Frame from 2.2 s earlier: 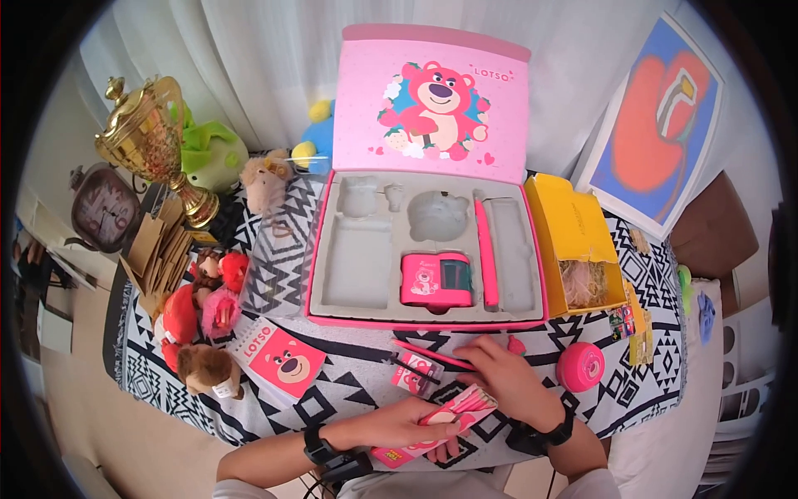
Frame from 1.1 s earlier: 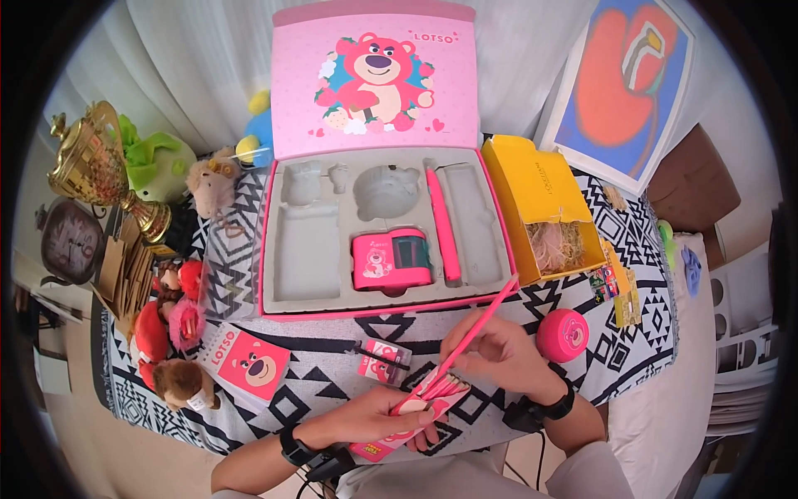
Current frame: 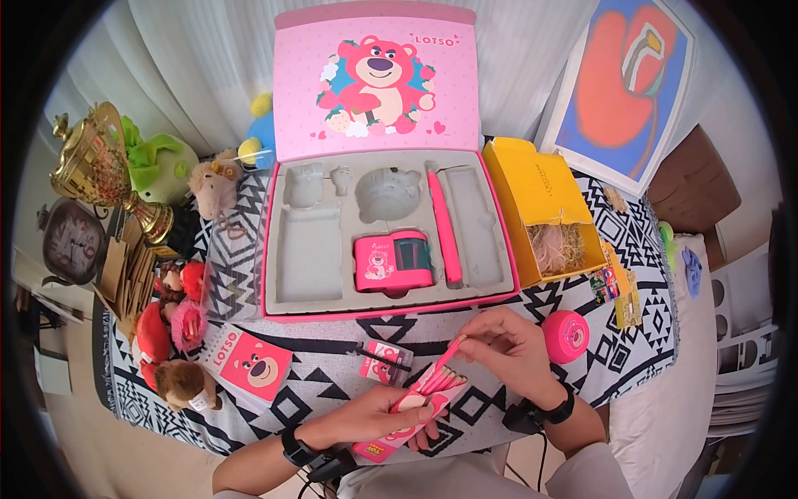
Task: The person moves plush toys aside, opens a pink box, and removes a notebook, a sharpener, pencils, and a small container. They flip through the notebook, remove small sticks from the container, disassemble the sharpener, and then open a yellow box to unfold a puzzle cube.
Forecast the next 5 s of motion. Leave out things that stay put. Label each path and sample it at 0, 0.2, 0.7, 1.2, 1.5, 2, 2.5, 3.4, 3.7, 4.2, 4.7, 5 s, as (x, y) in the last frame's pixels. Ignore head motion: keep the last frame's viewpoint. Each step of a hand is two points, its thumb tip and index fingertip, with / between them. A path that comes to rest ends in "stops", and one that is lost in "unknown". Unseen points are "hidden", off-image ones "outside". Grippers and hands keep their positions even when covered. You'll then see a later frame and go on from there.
pink Lotso pencil box: (409, 418) (407, 417) (406, 417) (401, 418) (402, 411) (403, 412) (406, 422) (385, 380) (385, 384) (395, 386) (380, 373) (381, 373)
pink pencil: (435, 371) (437, 363) (418, 384) hidden hidden hidden hidden hidden hidden hidden hidden hidden
left hand: (432, 412)/(438, 422) (427, 405)/(435, 414) (425, 403)/(435, 418) (422, 395)/(437, 406) (417, 386)/(438, 393) (424, 402)/(441, 392) (413, 401)/(431, 392) (353, 364)/(333, 327) (350, 357)/(356, 313) (345, 351)/(354, 329) (324, 335)/(343, 324) (326, 338)/(349, 329)
right hand: (465, 347)/(465, 327) (475, 330)/(472, 315) (451, 361)/(444, 349) (442, 375)/(428, 349) (435, 386)/(423, 340) (433, 385)/(422, 345) (428, 407)/(406, 353) (405, 405)/(403, 400) (405, 408)/(408, 407) (411, 388)/(422, 400) (396, 407)/(373, 365) (402, 404)/(373, 371)

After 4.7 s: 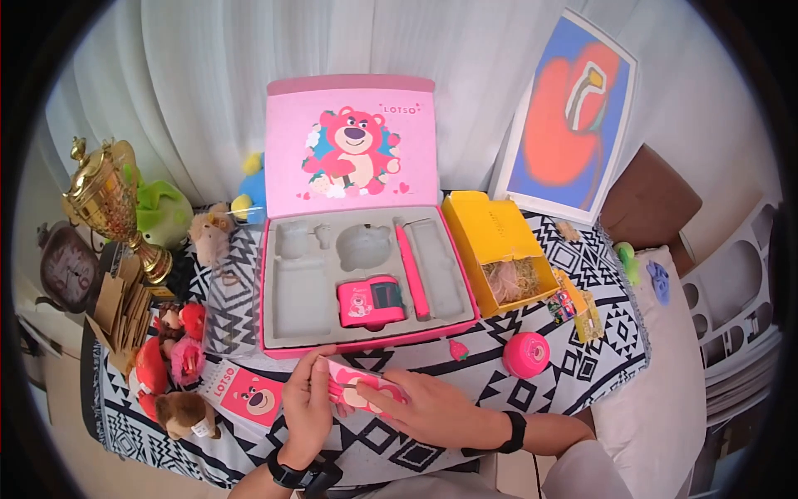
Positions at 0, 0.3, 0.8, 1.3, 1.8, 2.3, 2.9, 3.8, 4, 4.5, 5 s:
pink Lotso pencil box: (367, 393) (368, 393) (437, 261) (429, 250) (430, 256) (436, 265) stops
Lotso spiral notebook: (247, 394) (247, 394) (247, 394) (247, 394) (247, 394) (247, 394) (271, 413) (369, 377) (376, 379) (271, 319) (373, 364)
left hand: (319, 361)/(333, 353) (321, 362)/(339, 356) (320, 360)/(347, 352) (330, 361)/(354, 365) (348, 370)/(365, 375) (257, 452)/(251, 450) (275, 421)/(261, 411) (371, 352)/(347, 323) (384, 362)/(354, 329) (256, 287)/(282, 279) (376, 335)/(340, 304)
right hand: (383, 421)/(361, 384) (388, 418)/(362, 387) (435, 283)/(443, 251) (422, 267)/(430, 249) (438, 282)/(429, 254) (401, 420)/(391, 412) (383, 442)/(378, 434) (395, 423)/(377, 379) (406, 413)/(391, 392) (393, 398)/(391, 408) (401, 412)/(399, 376)

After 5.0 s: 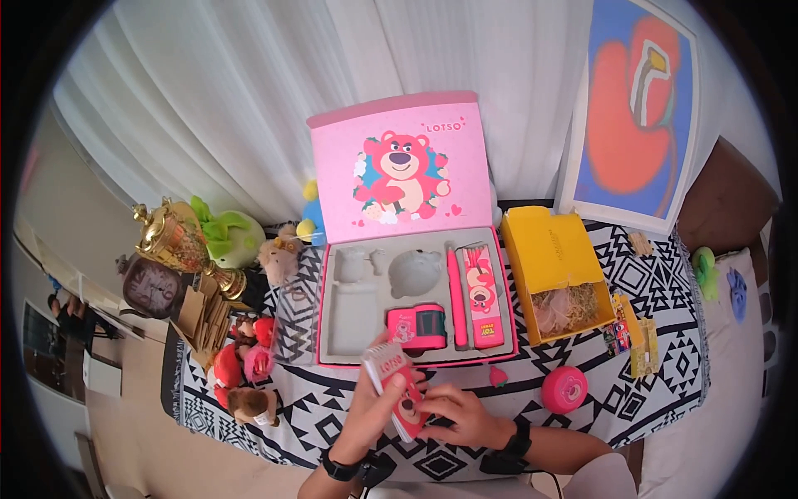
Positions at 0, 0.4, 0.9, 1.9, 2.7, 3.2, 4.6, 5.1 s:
Lotso spiral notebook: (397, 392) (396, 393) (400, 406) (413, 411) (420, 413) (415, 413) (424, 426) (417, 433)
left hand: (397, 371)/(379, 334) (367, 362)/(393, 344) (364, 376)/(414, 346) (381, 385)/(443, 364) (387, 385)/(446, 367) (381, 370)/(435, 353) (381, 376)/(442, 374) (397, 399)/(467, 394)
right hand: (418, 433)/(420, 403) (427, 426)/(422, 402) (473, 372)/(454, 393) (501, 363)/(502, 352) (500, 345)/(490, 352) (474, 380)/(463, 387) (485, 397)/(478, 403) (524, 371)/(501, 393)

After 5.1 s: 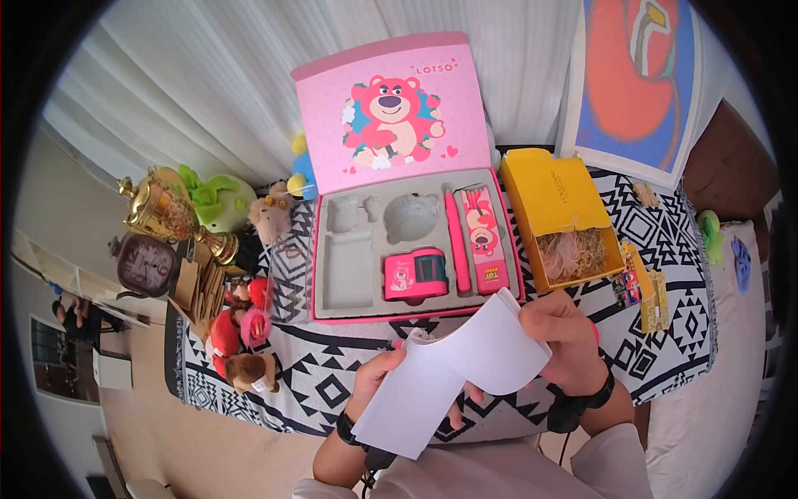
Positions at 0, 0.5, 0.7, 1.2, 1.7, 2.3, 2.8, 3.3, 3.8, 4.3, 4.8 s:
Lotso spiral notebook: (418, 387) (412, 383) (408, 381) (414, 377) (416, 377) (415, 375) (429, 368) (420, 371) (421, 379) (394, 392) (287, 336)
left hand: (395, 349)/(472, 343) (388, 336)/(451, 333) (381, 336)/(454, 332) (393, 335)/(464, 327) (393, 331)/(460, 318) (386, 329)/(443, 309) (378, 350)/(422, 307) (383, 333)/(438, 318) (376, 334)/(439, 337) (378, 385)/(416, 339) (292, 343)/(322, 318)
right hand: (535, 312)/(511, 338) (524, 338)/(493, 351) (528, 335)/(498, 356) (541, 287)/(507, 322) (533, 301)/(498, 330) (512, 331)/(500, 291) (458, 397)/(453, 363) (500, 313)/(486, 338) (478, 346)/(470, 369) (415, 440)/(388, 426) (424, 429)/(403, 419)

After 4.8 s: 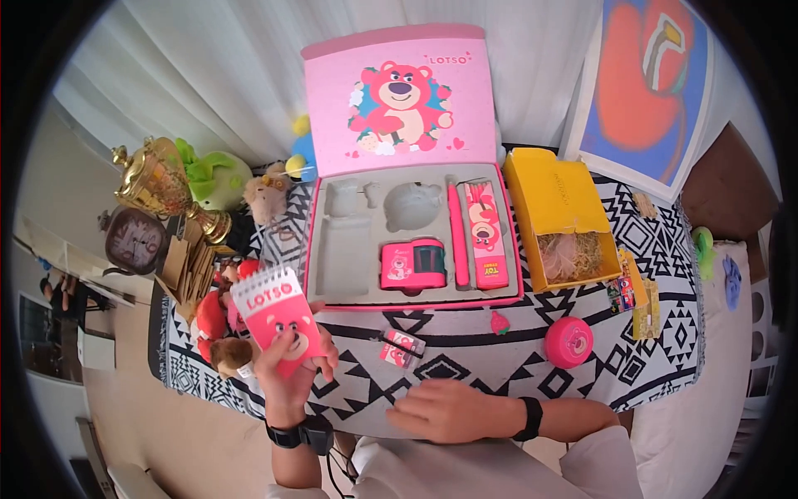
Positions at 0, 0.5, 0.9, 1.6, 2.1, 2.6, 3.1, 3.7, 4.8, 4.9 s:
Lotso spiral notebook: (278, 321) (317, 280) (340, 254) stops
small clear plastic container with pink label: (400, 349) (400, 349) (402, 350) (394, 348) (397, 346) (396, 337) (394, 351) (406, 355) (384, 354) (375, 360)
black elastic band: (400, 347) (400, 347) (400, 352) (394, 351) (406, 344) (421, 346) (424, 371) (423, 374) (435, 353) (439, 347)
left hand: (284, 328)/(316, 304) (327, 304)/(334, 288) (331, 268)/(315, 253) (346, 296)/(327, 268) (413, 361)/(387, 322) (412, 356)/(384, 313) (410, 372)/(391, 322) (422, 374)/(403, 323) (377, 394)/(386, 376) (367, 397)/(376, 379)
right hand: (415, 424)/(395, 413) (412, 373)/(412, 337) (417, 373)/(421, 354) (413, 374)/(416, 360) (421, 359)/(430, 354) (430, 347)/(438, 340) (415, 375)/(418, 365) (421, 377)/(423, 359) (436, 336)/(441, 326) (437, 334)/(438, 323)

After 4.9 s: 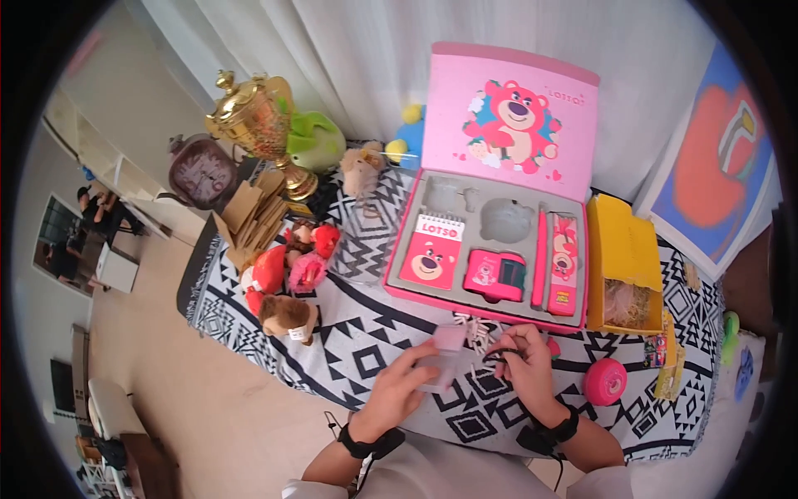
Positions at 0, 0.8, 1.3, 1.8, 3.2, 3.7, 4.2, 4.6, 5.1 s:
small clear plastic container with pink label: (444, 354) (430, 337) stops
black elastic band: (501, 357) (475, 362) (366, 318) hidden hidden hidden (360, 315) stops
pink strawberry eraser: (554, 347) (554, 347) (554, 347) (554, 347) hidden (530, 356) (482, 378) (484, 389) (499, 380)
left hand: (417, 389)/(436, 373) (468, 383)/(462, 338) (380, 322)/(370, 309) (427, 393)/(437, 343) (471, 383)/(478, 354) (463, 360)/(471, 343) (478, 389)/(483, 376) (474, 385)/(481, 381) (486, 392)/(491, 392)
right hand: (501, 345)/(505, 334) (487, 362)/(481, 360) (477, 372)/(477, 362) (476, 376)/(483, 339) (537, 361)/(546, 351) (526, 365)/(534, 350) (483, 397)/(486, 370) (486, 400)/(487, 377) (514, 367)/(504, 386)

